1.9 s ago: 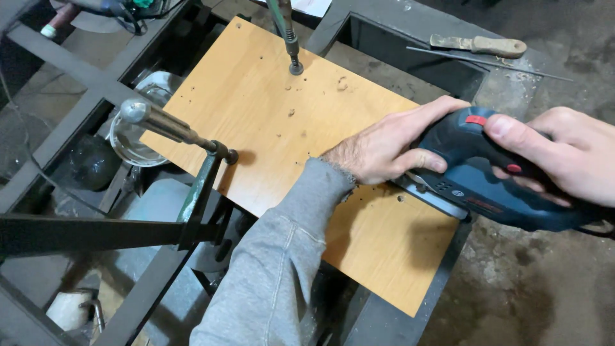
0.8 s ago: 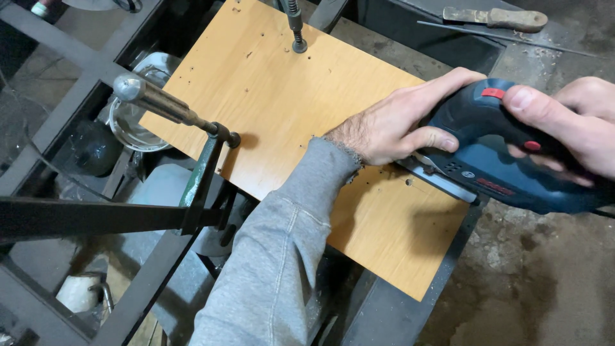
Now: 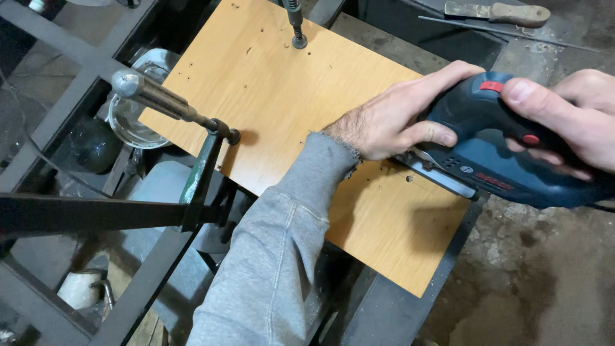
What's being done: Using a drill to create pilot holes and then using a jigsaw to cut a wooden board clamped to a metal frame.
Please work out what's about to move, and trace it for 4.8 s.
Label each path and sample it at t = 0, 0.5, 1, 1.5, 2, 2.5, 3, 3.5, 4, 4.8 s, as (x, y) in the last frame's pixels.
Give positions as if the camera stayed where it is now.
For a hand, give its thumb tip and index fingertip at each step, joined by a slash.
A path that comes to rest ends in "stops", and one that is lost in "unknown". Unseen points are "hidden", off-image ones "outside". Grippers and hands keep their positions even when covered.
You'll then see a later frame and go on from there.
blue Bosch jigsaw: (509, 147) (510, 144) (508, 144) (506, 143) (504, 141) (503, 140) (501, 140) (499, 139) stops
left hand: (458, 143)/(486, 75) (458, 142)/(483, 76) (456, 143)/(486, 76) (454, 141)/(477, 76) (454, 142)/(478, 73) (451, 142)/(477, 73) (452, 140)/(473, 74) (448, 142)/(469, 74) (447, 139)/(473, 71) (445, 141)/(473, 69)
right hand: (513, 90)/(523, 147) (516, 86)/(526, 144) (511, 88)/(523, 144) (512, 86)/(523, 143) (506, 86)/(520, 142) (508, 82)/(518, 140) (505, 83)/(515, 138) stops

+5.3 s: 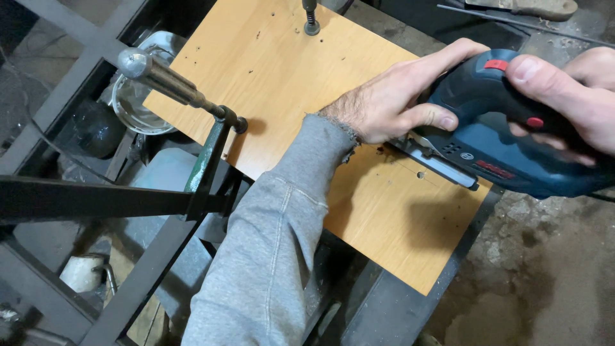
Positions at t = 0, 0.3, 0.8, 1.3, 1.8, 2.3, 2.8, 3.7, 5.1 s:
blue Bosch jigsaw: (511, 129) (511, 129) (510, 128) (509, 128) (507, 129) (506, 128) (507, 127) (517, 132) outside
left hand: (458, 130)/(489, 58) (457, 130)/(488, 58) (458, 128)/(486, 56) (455, 129)/(481, 58) (455, 130)/(485, 57) (454, 129)/(487, 55) (454, 128)/(484, 53) (462, 126)/(499, 49) outside
right hand: (520, 68)/(527, 130) (519, 69)/(528, 128) (515, 69)/(525, 129) (518, 71)/(525, 129) (513, 70)/(524, 130) (513, 69)/(523, 129) (511, 69)/(523, 129) (517, 71)/(510, 125) outside

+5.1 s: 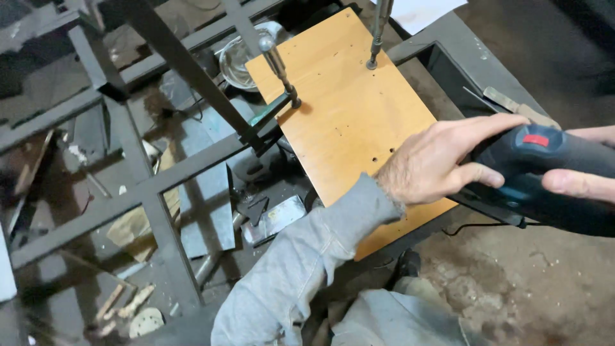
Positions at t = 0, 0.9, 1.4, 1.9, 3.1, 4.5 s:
blue Bosch jigsaw: (538, 181) (490, 123) (466, 116) (469, 123) (460, 136) (478, 144)
left hand: (501, 183)/(525, 116) (521, 244)/(519, 225) (501, 243)/(489, 217) (497, 259)/(484, 236) (450, 200)/(428, 183) (450, 176)/(444, 136)
right hand: (551, 182)/(527, 152) (515, 123)/(484, 107) (492, 108)/(460, 99) (500, 114)/(458, 111) (477, 133)/(463, 125) (480, 142)/(454, 130)

